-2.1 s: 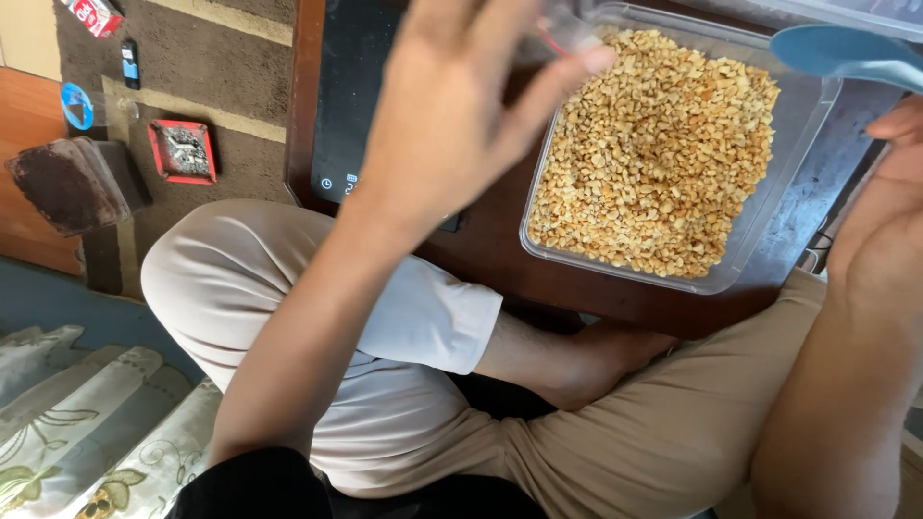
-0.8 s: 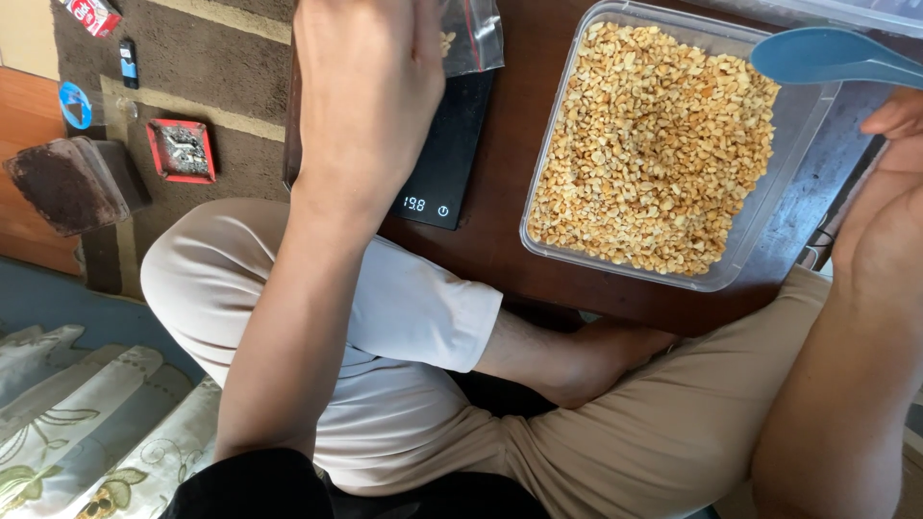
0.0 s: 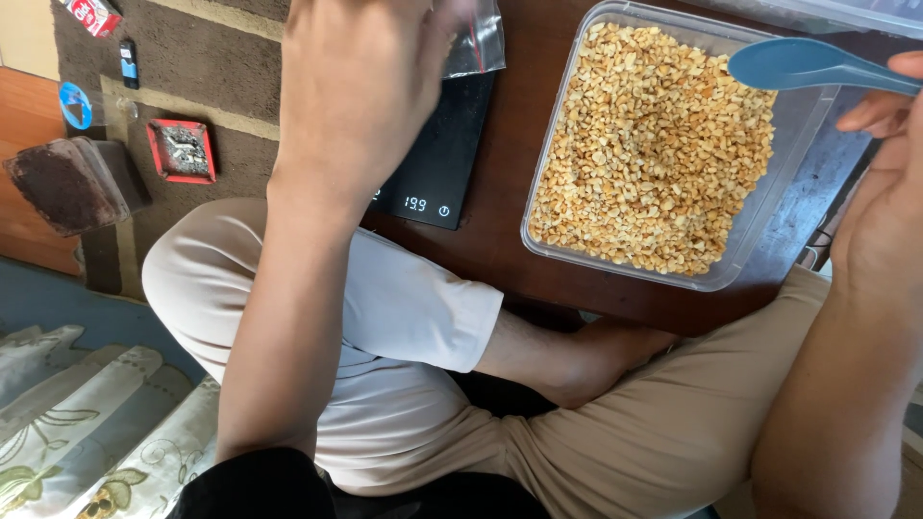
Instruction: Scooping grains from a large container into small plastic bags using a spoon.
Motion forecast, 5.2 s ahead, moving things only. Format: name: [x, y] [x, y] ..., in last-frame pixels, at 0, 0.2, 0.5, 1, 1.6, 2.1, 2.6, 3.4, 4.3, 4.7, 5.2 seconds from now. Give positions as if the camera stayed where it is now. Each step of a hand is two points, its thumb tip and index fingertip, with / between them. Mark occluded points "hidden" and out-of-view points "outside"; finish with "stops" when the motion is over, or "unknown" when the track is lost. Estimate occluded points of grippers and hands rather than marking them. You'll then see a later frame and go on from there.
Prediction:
small clear zip bag of grains: [473, 43] [473, 43] [473, 43] [463, 34] [447, 19] [459, 0] [431, 16] [589, 76] [609, 97] [581, 49] [578, 27]
blue plastic spoon: [810, 66] [809, 67] [808, 67] [800, 68] [798, 74] [726, 130] [776, 120] [794, 104] [765, 110] [829, 59] [723, 132]
left hand: [459, 20]/outside [488, 96]/outside [485, 78]/outside unknown
right hand: outside/[901, 66] outside/[901, 66] outside/[897, 68] outside/[881, 70] [849, 74]/[839, 72] [745, 107]/[739, 120] [890, 80]/[881, 79] outside/[872, 87] [887, 115]/[856, 107] outside/[904, 57] [766, 102]/[766, 124]

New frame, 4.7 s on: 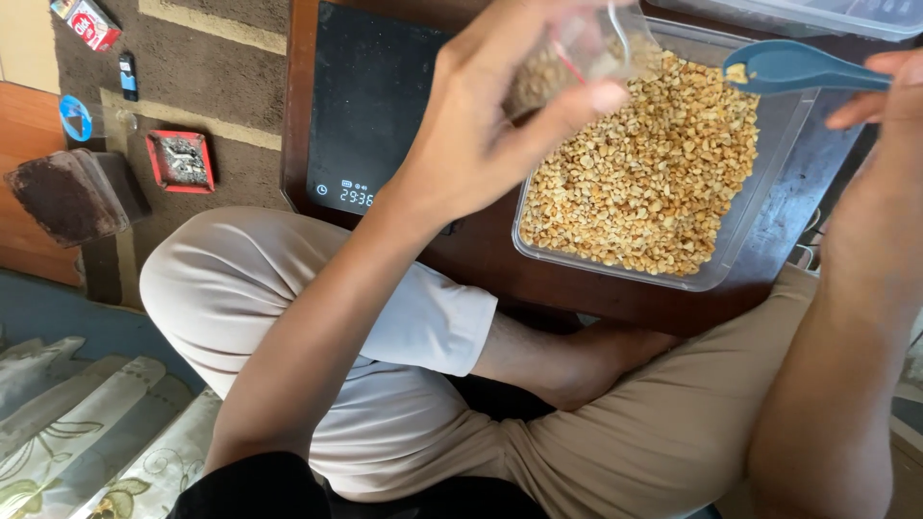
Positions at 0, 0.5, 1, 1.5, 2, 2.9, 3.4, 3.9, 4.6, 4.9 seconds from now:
small clear zip bag of grains: [577, 61] [575, 40] [581, 58] [585, 66] [611, 50] [678, 51] [664, 47] [646, 41] [651, 69] [648, 71]
blue plastic spoon: [808, 69] [711, 139] [772, 113] [772, 109] [775, 90] [808, 74] [847, 67] [725, 124] [824, 83] [724, 101]
left hand: [621, 102]/[611, 18] [622, 86]/[593, 23] [638, 132]/outside [643, 136]/[629, 0] [664, 119]/outside [706, 120]/outside [700, 106]/outside [690, 92]/outside [684, 118]/outside [675, 124]/[707, 4]
right hand: [915, 75]/[877, 68] [750, 110]/[751, 131] [885, 82]/[878, 81] [877, 79]/[860, 89] [884, 65]/[857, 78] outside/[876, 73] outside/[888, 70] [773, 98]/[755, 100] outside/[894, 80] [804, 146]/[772, 110]

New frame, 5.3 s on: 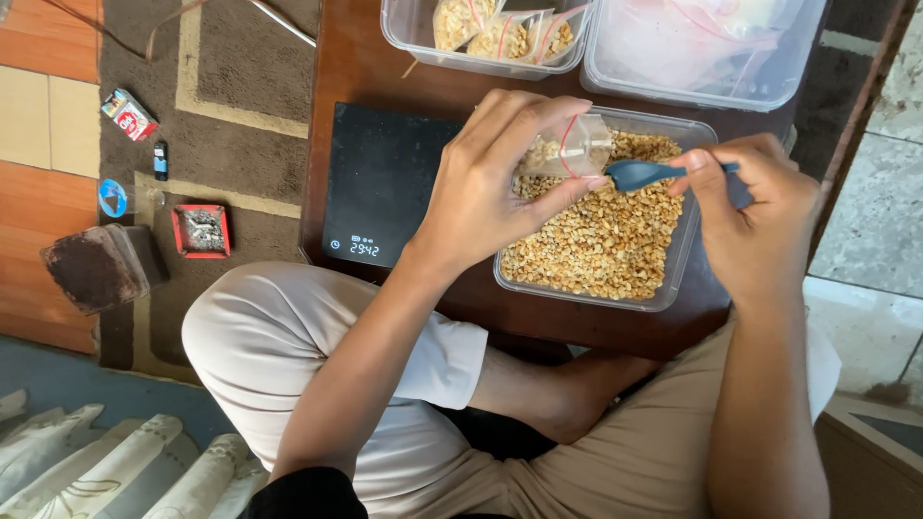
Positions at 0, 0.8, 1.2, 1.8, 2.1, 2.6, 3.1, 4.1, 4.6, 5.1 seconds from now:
small clear zip bag of grains: [564, 150] [566, 156] [567, 159] [525, 128] [522, 127] [551, 142] [557, 149] [555, 143] [503, 135] [501, 126]
blue plastic spoon: [658, 172] [698, 159] [689, 161] [672, 154] [633, 187] [646, 183] [677, 172] [685, 152] [651, 171] [664, 182]
left hand: [600, 182]/[584, 107] [597, 184]/[588, 112] [598, 189]/[591, 118] [573, 142]/[545, 72] [564, 137]/[539, 75] [588, 168]/[568, 99] [592, 174]/[575, 110] [586, 163]/[573, 105] [482, 120]/[528, 70] [478, 118]/[503, 53]
right hand: [682, 160]/[677, 165] [759, 136]/[736, 148] [759, 156]/[732, 155] [708, 144]/[703, 146] [656, 175]/[653, 173] [686, 166]/[678, 166] [736, 150]/[719, 155] [735, 141]/[721, 144] [670, 155]/[670, 159] [709, 156]/[699, 161]

